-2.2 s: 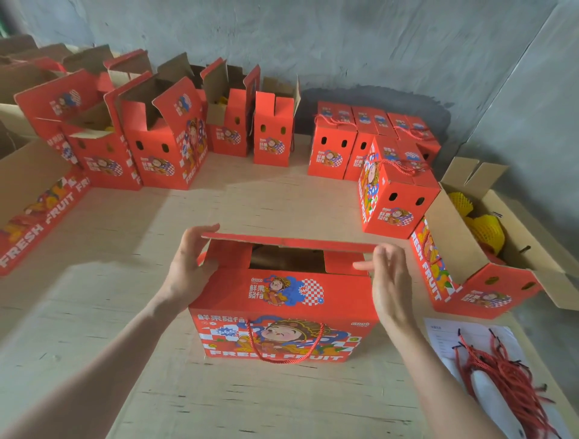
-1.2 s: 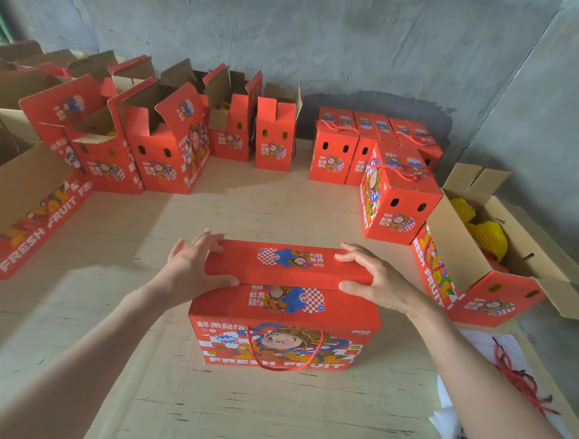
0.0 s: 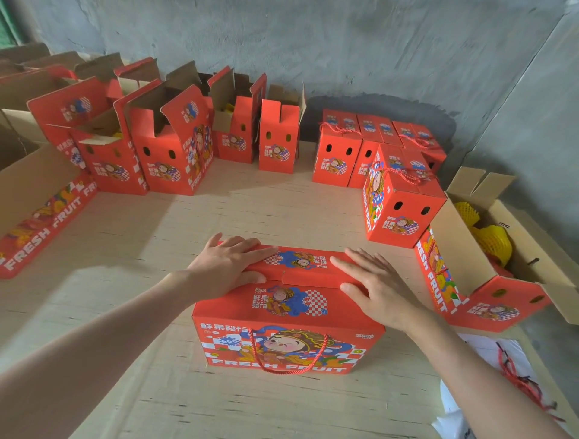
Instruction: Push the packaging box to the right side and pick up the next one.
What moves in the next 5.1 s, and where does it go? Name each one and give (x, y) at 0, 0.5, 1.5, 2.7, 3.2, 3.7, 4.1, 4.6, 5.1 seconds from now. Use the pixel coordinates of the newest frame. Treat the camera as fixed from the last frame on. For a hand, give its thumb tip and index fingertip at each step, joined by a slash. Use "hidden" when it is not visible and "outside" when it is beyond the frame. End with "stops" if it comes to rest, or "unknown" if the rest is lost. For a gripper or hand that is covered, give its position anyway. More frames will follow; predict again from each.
red fruit gift box with rope handles: (288, 310) (287, 310) (287, 309) (287, 306) (301, 292) (293, 296) (294, 294) (288, 280) (290, 279)
left hand: (266, 273)/(277, 241) (267, 271)/(279, 240) (290, 275)/(291, 237) (214, 258)/(208, 254) (254, 293)/(245, 263) (315, 259)/(292, 222) (285, 297)/(288, 231) (219, 219)/(212, 211) (200, 270)/(217, 267)
right hand: (339, 279)/(332, 250) (334, 275)/(324, 250) (339, 282)/(325, 257) (297, 280)/(298, 229) (339, 226)/(362, 239) (305, 285)/(316, 238) (348, 252)/(354, 236) (268, 296)/(304, 294) (353, 330)/(356, 255)

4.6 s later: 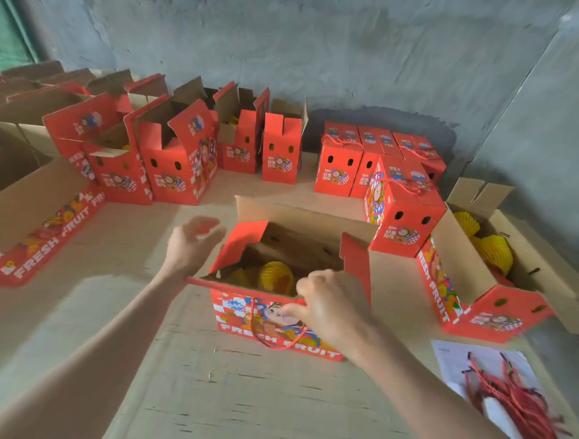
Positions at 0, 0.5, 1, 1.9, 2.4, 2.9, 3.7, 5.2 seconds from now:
left hand: (223, 228)/(217, 221) (204, 279)/(221, 275) (221, 231)/(226, 238) (225, 249)/(228, 256) (226, 255)/(227, 244) (227, 255)/(218, 223) (246, 255)/(237, 231) (299, 260)/(301, 233)
right hand: (270, 303)/(305, 302) (354, 338)/(357, 264) (366, 255)/(367, 240) (356, 268)/(352, 271) (353, 268)/(360, 256) (352, 271)/(350, 265) (345, 266)/(340, 241) (333, 269)/(326, 242)

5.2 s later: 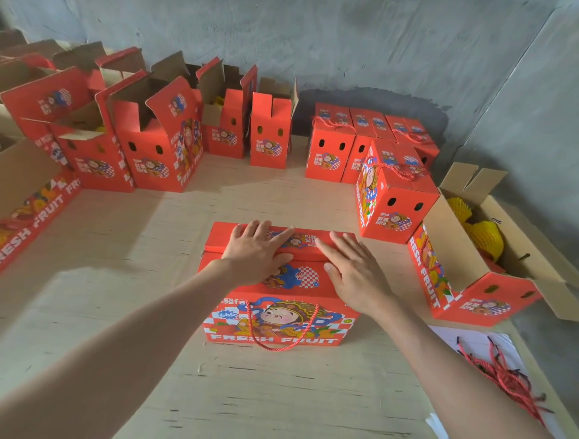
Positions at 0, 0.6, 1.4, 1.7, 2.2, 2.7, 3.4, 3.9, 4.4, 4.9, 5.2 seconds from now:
red fruit gift box with rope handles: (280, 285) (281, 284) (280, 282) (294, 279) (295, 277) (296, 276) (306, 267) (320, 268) (318, 269) (320, 260) (328, 229)
left hand: (290, 250)/(292, 222) (292, 253)/(293, 225) (289, 268)/(294, 246) (276, 234)/(266, 215) (299, 282)/(288, 280) (281, 215)/(286, 224) (288, 228)/(280, 211) (296, 249)/(290, 244) (301, 252)/(299, 250) (290, 276)/(290, 253) (305, 230)/(303, 218)
right hand: (325, 259)/(319, 231) (308, 266)/(309, 237) (313, 254)/(319, 231) (306, 262)/(330, 249) (322, 274)/(319, 278) (306, 219)/(306, 214) (311, 141)/(311, 146) (321, 156)/(320, 161) (299, 279)/(320, 220) (315, 305)/(307, 269) (313, 245)/(321, 213)

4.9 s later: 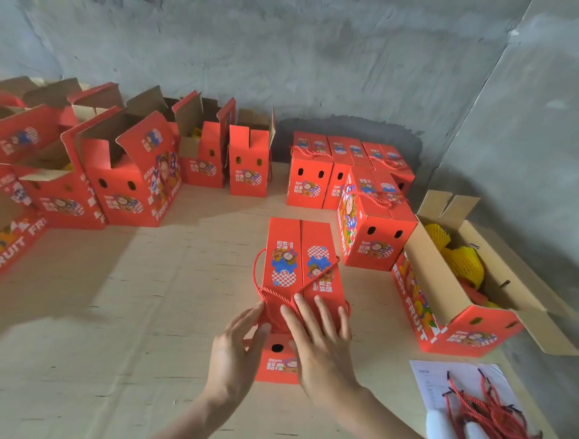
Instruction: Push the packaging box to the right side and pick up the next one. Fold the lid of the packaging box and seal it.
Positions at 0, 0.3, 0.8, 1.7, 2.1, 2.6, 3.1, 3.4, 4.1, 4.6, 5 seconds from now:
red fruit gift box with rope handles: (300, 297) (309, 261) (330, 226) (334, 216) (332, 210) stops
red fruit gift box with rope handles: (251, 157) (251, 157) (251, 157) (251, 157) (251, 157) (250, 155) (234, 185) (228, 223) (234, 263) (221, 334) (222, 347)
left hand: (266, 323)/(264, 298) (282, 268)/(280, 255) (311, 233)/(316, 214) (221, 227)/(219, 223) (213, 236)/(210, 223) (225, 253)/(220, 245) (206, 225)/(198, 222) (176, 203)/(170, 188) (199, 239)/(197, 235) (219, 318)/(218, 314) (247, 328)/(231, 351)
right hand: (294, 353)/(285, 313) (291, 284)/(298, 249) (317, 233)/(316, 207) (315, 204)/(315, 201) (238, 184)/(240, 176) (244, 177)/(242, 175) (232, 215)/(232, 209) (256, 260)/(265, 261) (259, 273)/(264, 266) (300, 343)/(312, 344) (272, 302)/(264, 310)

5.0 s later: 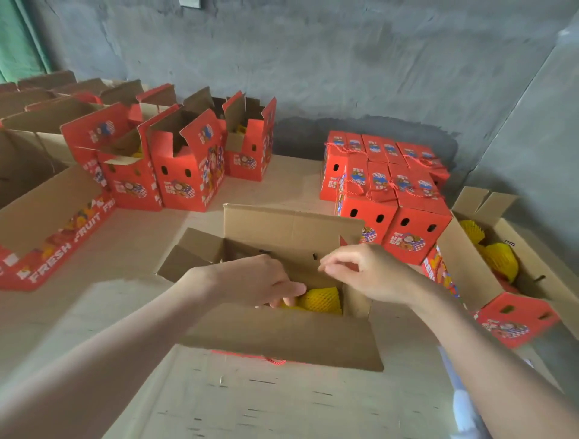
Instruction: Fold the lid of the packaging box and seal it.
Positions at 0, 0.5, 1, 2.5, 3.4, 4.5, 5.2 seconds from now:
left hand: (304, 283)/(287, 303) (248, 290)/(252, 275) (154, 245)/(132, 252) (250, 262)/(246, 233) (236, 250)/(215, 210) (236, 270)/(228, 243) (241, 265)/(249, 237)
right hand: (325, 264)/(316, 272) (297, 328)/(317, 327) (316, 283)/(322, 240) (404, 268)/(391, 260) (343, 281)/(342, 271) (341, 280)/(338, 266) (339, 276)/(328, 253)

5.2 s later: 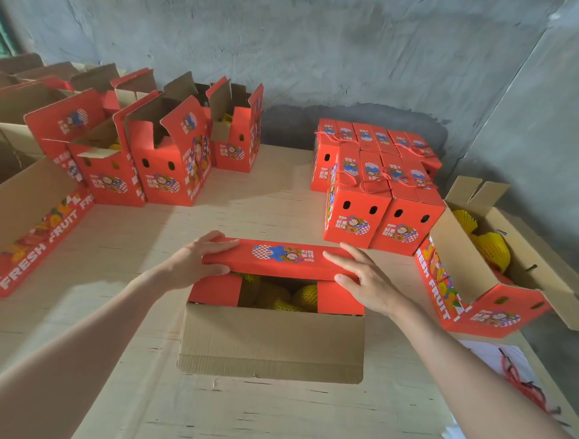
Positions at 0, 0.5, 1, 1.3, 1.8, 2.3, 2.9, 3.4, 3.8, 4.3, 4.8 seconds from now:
left hand: (231, 264)/(239, 234) (233, 257)/(242, 236) (236, 264)/(239, 229) (253, 259)/(243, 232) (227, 253)/(233, 235) (213, 259)/(207, 238) (191, 289)/(210, 274) (205, 245)/(203, 227) (212, 257)/(213, 256) (214, 251)/(215, 258) (252, 257)/(249, 259)
right hand: (334, 273)/(322, 250) (336, 275)/(323, 252) (334, 270)/(323, 247) (334, 270)/(320, 248) (348, 281)/(331, 264) (360, 326)/(339, 278) (340, 306)/(339, 285) (342, 276)/(344, 251) (344, 271)/(341, 270) stops

